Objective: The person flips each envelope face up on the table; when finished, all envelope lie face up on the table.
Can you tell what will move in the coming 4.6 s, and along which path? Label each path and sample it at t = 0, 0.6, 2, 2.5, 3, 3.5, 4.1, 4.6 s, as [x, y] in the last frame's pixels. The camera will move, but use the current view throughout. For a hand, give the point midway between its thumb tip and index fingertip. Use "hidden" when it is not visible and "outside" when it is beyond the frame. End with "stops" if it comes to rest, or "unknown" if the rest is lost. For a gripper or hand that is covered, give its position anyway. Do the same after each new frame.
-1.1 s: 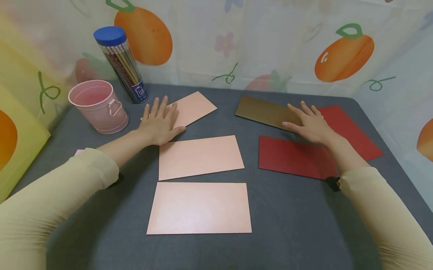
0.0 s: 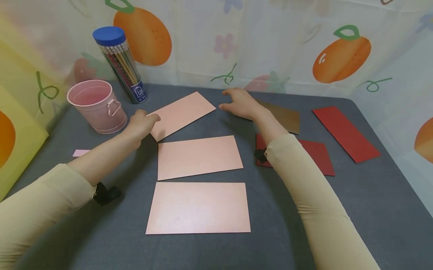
pink envelope: [180, 115] [179, 115] [181, 107] [187, 102] [194, 96] stops
left hand: [148, 114] [147, 119] [148, 116] [153, 112] [158, 104] [158, 99] [156, 98] [155, 101]
right hand: [217, 100] [204, 104] [209, 102] [218, 96] [227, 93] [229, 89] [226, 96] [225, 98]

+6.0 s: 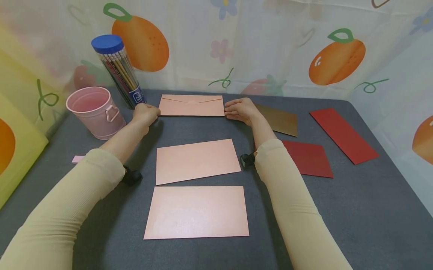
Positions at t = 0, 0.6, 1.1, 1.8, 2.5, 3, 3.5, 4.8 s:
pink envelope: [197, 161] [197, 161] [197, 161] [197, 161] [197, 162] [198, 161] [198, 160] [204, 139]
left hand: [156, 114] [158, 114] [179, 116] [181, 146] [177, 153] [175, 155] [174, 155] [168, 129]
right hand: [222, 107] [222, 106] [222, 109] [224, 136] [224, 145] [225, 147] [226, 145] [236, 126]

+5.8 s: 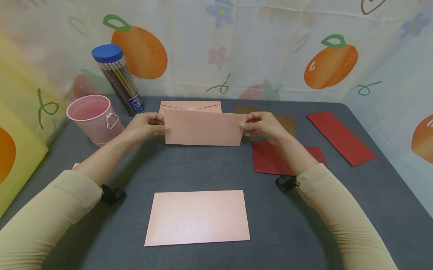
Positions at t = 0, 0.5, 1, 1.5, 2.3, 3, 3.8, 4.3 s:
pink envelope: [204, 127] [203, 122] [203, 124] [204, 125] [190, 139] [188, 140] [188, 141] [190, 137]
left hand: [166, 126] [163, 122] [164, 124] [165, 125] [154, 129] [152, 132] [154, 133] [168, 128]
right hand: [238, 125] [239, 121] [236, 121] [237, 120] [223, 133] [222, 132] [221, 134] [220, 136]

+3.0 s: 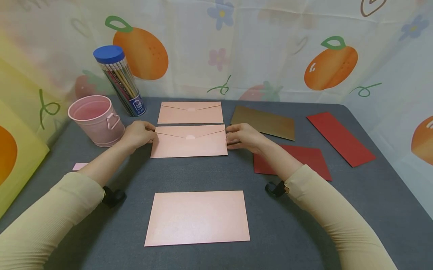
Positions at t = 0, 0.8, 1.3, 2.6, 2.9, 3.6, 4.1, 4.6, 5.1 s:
pink envelope: [198, 218] [198, 218] [198, 218] [198, 218] [198, 218] [199, 217] [199, 216] [206, 193] [219, 160]
left hand: [153, 132] [155, 134] [169, 128] [200, 193] [198, 197] [194, 200] [193, 200] [195, 177] [185, 144]
right hand: [223, 133] [221, 135] [220, 136] [226, 186] [228, 195] [229, 199] [230, 196] [236, 175] [251, 151]

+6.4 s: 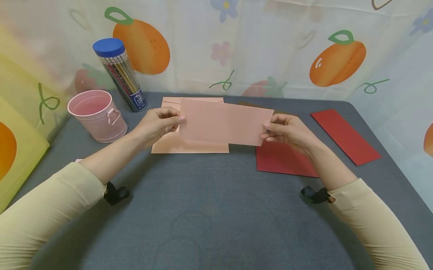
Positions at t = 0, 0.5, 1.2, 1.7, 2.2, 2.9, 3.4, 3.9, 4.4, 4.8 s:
pink envelope: [224, 122] [225, 121] [221, 131] [218, 137] [213, 149] [198, 173] [190, 179] stops
left hand: [180, 119] [180, 118] [181, 123] [181, 125] [179, 136] [165, 156] [157, 161] stops
right hand: [262, 127] [263, 120] [256, 128] [254, 131] [249, 139] [235, 159] [227, 164] stops

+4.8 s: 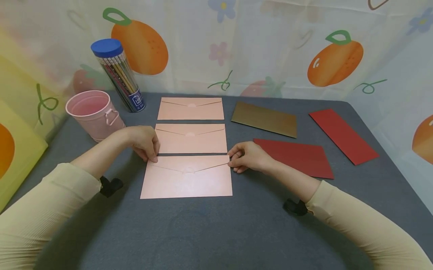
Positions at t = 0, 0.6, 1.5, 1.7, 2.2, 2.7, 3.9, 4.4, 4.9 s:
gold-brown envelope: [265, 119] [265, 119] [265, 119] [265, 119] [265, 119] [265, 119] [268, 118] [268, 113] [265, 110]
left hand: [154, 159] [157, 155] [195, 120] [206, 108] [230, 100] [232, 103] [230, 105] [228, 108] [226, 109]
right hand: [224, 161] [225, 159] [248, 134] [259, 121] [285, 107] [297, 115] [292, 120] [290, 115] [289, 111]

